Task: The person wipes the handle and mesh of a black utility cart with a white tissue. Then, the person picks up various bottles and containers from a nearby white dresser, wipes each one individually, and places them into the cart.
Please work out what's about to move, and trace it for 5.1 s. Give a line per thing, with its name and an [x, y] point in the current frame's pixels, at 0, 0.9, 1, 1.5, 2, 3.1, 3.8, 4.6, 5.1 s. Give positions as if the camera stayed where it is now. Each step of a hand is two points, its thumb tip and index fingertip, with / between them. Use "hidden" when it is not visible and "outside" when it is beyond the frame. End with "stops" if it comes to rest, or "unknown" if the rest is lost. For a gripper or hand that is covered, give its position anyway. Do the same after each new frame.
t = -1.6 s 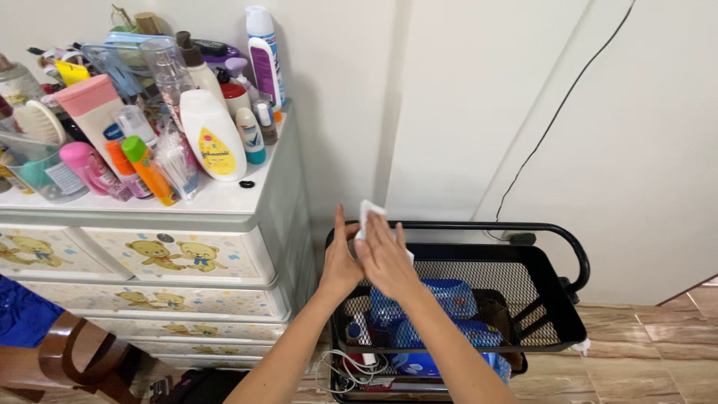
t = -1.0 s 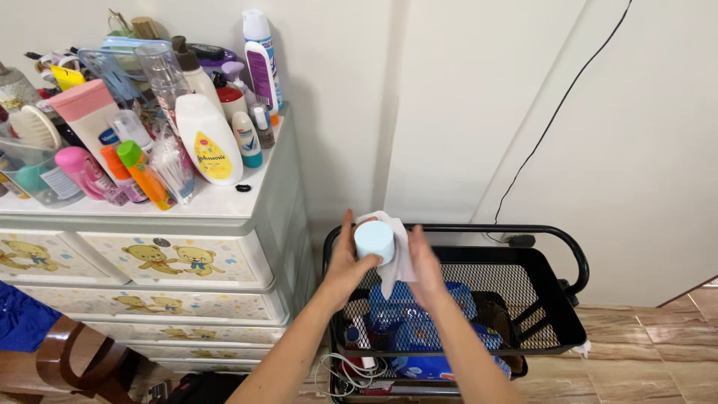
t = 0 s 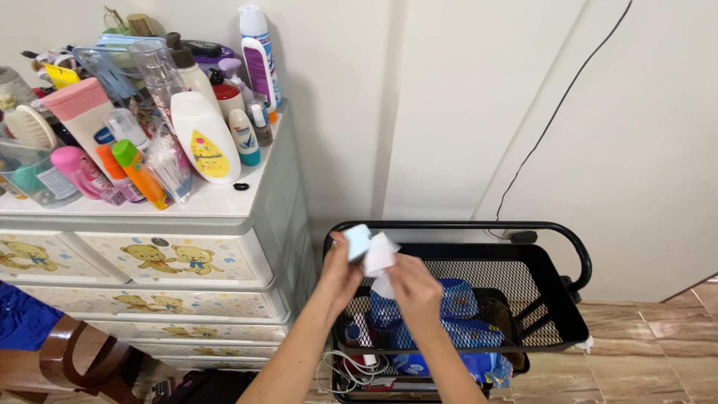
white tissue: [380, 258] [380, 258] [350, 235] [383, 279] [372, 319] [197, 233] [242, 270] [380, 243] [359, 285]
small jar with light blue lid: [357, 241] [347, 246] [343, 248] [366, 261] [359, 304] hidden [357, 313] stops
orange bottle with green cap: [141, 175] [141, 175] [141, 175] [141, 175] [141, 175] [144, 183] [229, 248] [371, 271] [349, 254]
left hand: [339, 232]/[360, 230] [364, 269]/[334, 214] [368, 274]/[340, 214] [375, 285]/[340, 228] [348, 313]/[343, 284] [158, 195]/[128, 184] [246, 248]/[229, 231] [366, 268]/[384, 266] [335, 248]/[366, 257]
right hand: [396, 267]/[391, 258] [382, 265]/[379, 250] [367, 252]/[361, 240] [369, 262]/[366, 253] [368, 303]/[366, 291] [198, 209]/[189, 219] [232, 238]/[225, 226] [386, 249]/[386, 228] [365, 314]/[362, 282]

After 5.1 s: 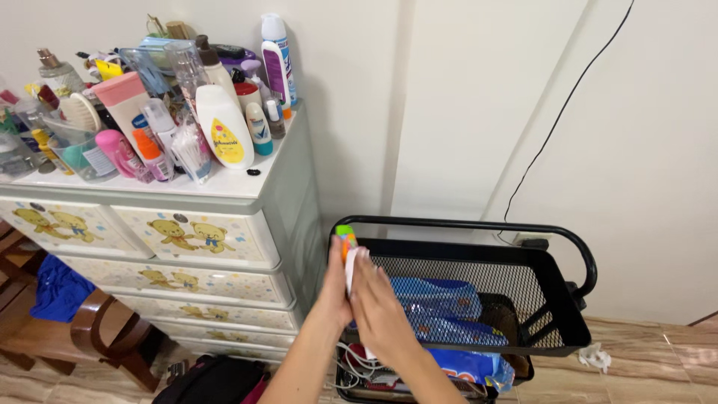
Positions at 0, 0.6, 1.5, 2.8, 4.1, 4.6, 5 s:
white tissue: [351, 269] [383, 297] [374, 273] [360, 285] [212, 213] [321, 198] [304, 265]
orange bottle with green cap: [347, 244] [350, 253] [359, 266] [355, 286] hidden [352, 287] [352, 287]
small spray bottle with orange cap: [153, 156] [153, 156] [153, 156] [153, 156] [165, 180] [285, 250] [301, 244]
left hand: [333, 237]/[363, 248] [351, 250]/[359, 241] [365, 274]/[363, 254] [336, 287]/[337, 274] [189, 201]/[159, 182] [280, 247]/[304, 243] [293, 235]/[322, 236]
right hand: [355, 298]/[354, 267] [387, 292]/[375, 277] [373, 243]/[360, 241] [354, 290]/[357, 279] [215, 203]/[221, 184] [328, 187]/[328, 175] [325, 281]/[308, 253]

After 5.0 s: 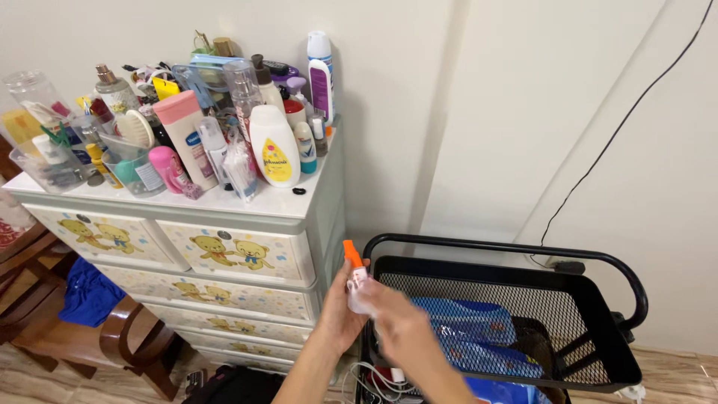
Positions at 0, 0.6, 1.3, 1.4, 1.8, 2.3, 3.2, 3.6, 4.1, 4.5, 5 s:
white tissue: [361, 294] [411, 294] [420, 275] [410, 292] [407, 263] [390, 299] [341, 189] [310, 119] [367, 193] [376, 214] [390, 227]
small spray bottle with orange cap: [357, 272] [397, 273] [404, 273] [397, 270] [410, 273] [399, 299] [394, 315] stops
white roll-on deodorant with teal cap: [305, 147] [305, 147] [305, 147] [305, 147] [305, 147] [305, 147] [305, 147] [307, 155] [366, 226] [364, 250] [375, 240]
left hand: [344, 260]/[370, 261] [396, 274]/[394, 261] [406, 282]/[401, 261] [402, 280]/[398, 259] [412, 293]/[406, 267] [380, 308]/[382, 292] [326, 222]/[327, 206] [309, 203]/[311, 187] [355, 210]/[369, 203] [334, 230]/[372, 231] [359, 237]/[387, 239]
right hand: [382, 311]/[367, 282] [418, 299]/[404, 282] [420, 289]/[411, 275] [419, 290]/[410, 275] [408, 279]/[412, 262] [398, 305]/[399, 294] [352, 185]/[345, 173] [301, 151]/[299, 127] [361, 199]/[364, 182] [366, 241]/[367, 217] [376, 252]/[380, 232]

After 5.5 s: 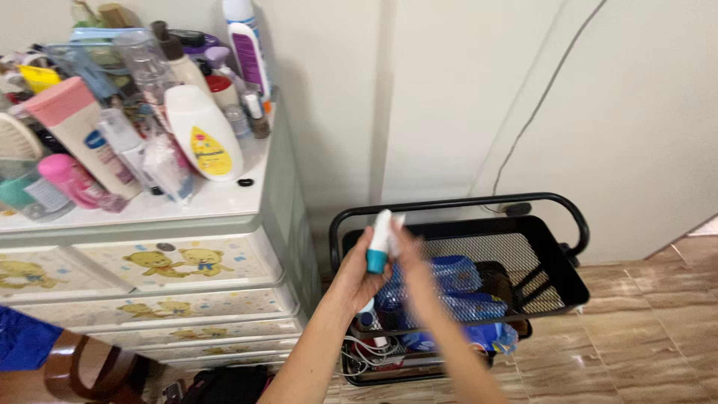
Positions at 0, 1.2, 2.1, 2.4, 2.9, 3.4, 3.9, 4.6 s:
white tissue: [396, 233] [403, 232] [386, 314] [359, 240] [241, 142] [336, 127] [422, 206] [459, 230]
white roll-on deodorant with teal cap: [379, 241] [391, 233] [380, 310] [376, 317] stops
white Johnson's bottle with yellow label: [204, 134] [204, 134] [204, 134] [204, 134] [205, 147] [288, 141] [403, 264] [447, 286]
left hand: [362, 234]/[382, 239] [398, 250]/[394, 228] [366, 324]/[368, 306] [334, 251]/[333, 237] [217, 193]/[183, 174] [291, 157]/[291, 140] [407, 276]/[403, 249] [435, 281]/[428, 265]
right hand: [409, 246]/[395, 225] [401, 246]/[402, 220] [384, 319]/[383, 306] [357, 234]/[353, 235] [206, 168]/[225, 133] [322, 150]/[324, 119] [406, 244]/[407, 210] [474, 243]/[459, 232]

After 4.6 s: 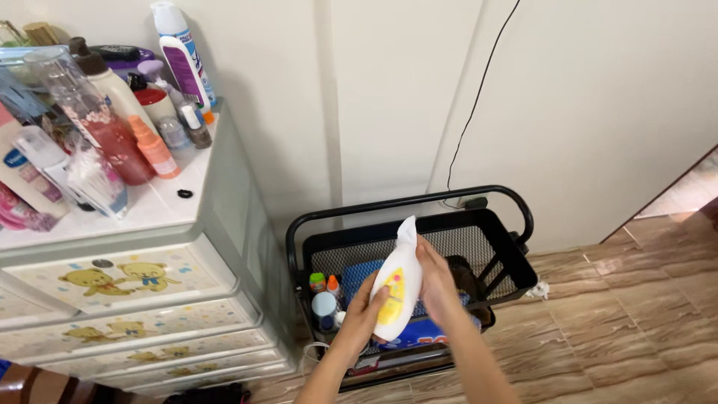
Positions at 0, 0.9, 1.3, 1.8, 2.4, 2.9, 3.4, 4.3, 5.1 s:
white tissue: [408, 233] [368, 295] [376, 319] [376, 287] [442, 291] [485, 229] [478, 214] hidden [555, 233]
white Johnson's bottle with yellow label: [396, 288] [386, 272] [343, 267] [348, 260] [438, 270] [488, 245] [481, 226] [482, 219] [476, 226]
left hand: [385, 285]/[382, 269] [367, 278]/[395, 277] [329, 261]/[350, 257] [350, 268]/[349, 258] [430, 289]/[424, 251] [489, 251]/[475, 241] [487, 234]/[469, 224] [469, 269]/[468, 267] [487, 238]/[459, 218]
right hand: [422, 244]/[410, 235] [380, 329]/[377, 280] [407, 297]/[371, 298] [377, 291]/[364, 286] [462, 251]/[435, 255] [490, 238]/[486, 223] [492, 224]/[484, 202] [483, 216]/[481, 207] [554, 222]/[545, 226]

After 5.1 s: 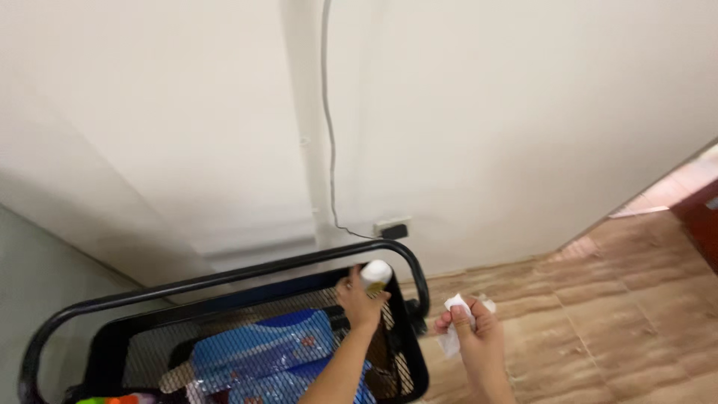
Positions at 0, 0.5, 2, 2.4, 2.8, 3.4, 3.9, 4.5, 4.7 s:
white tissue: [455, 320] [394, 339] [544, 310] [350, 335] outside outside outside outside outside
peach spray bottle: outside outside outside outside outside outside outside outside [9, 394]
left hand: [386, 296]/[352, 266] [380, 338]/[346, 286] [476, 285]/[484, 254] [337, 314]/[340, 298] outside outside outside outside/[20, 392] [4, 371]/[59, 365]
right hand: [456, 303]/[446, 304] [410, 300]/[385, 294] [533, 318]/[561, 297] [352, 315]/[357, 299] outside/[13, 396] outside outside [10, 397]/[7, 384] outside

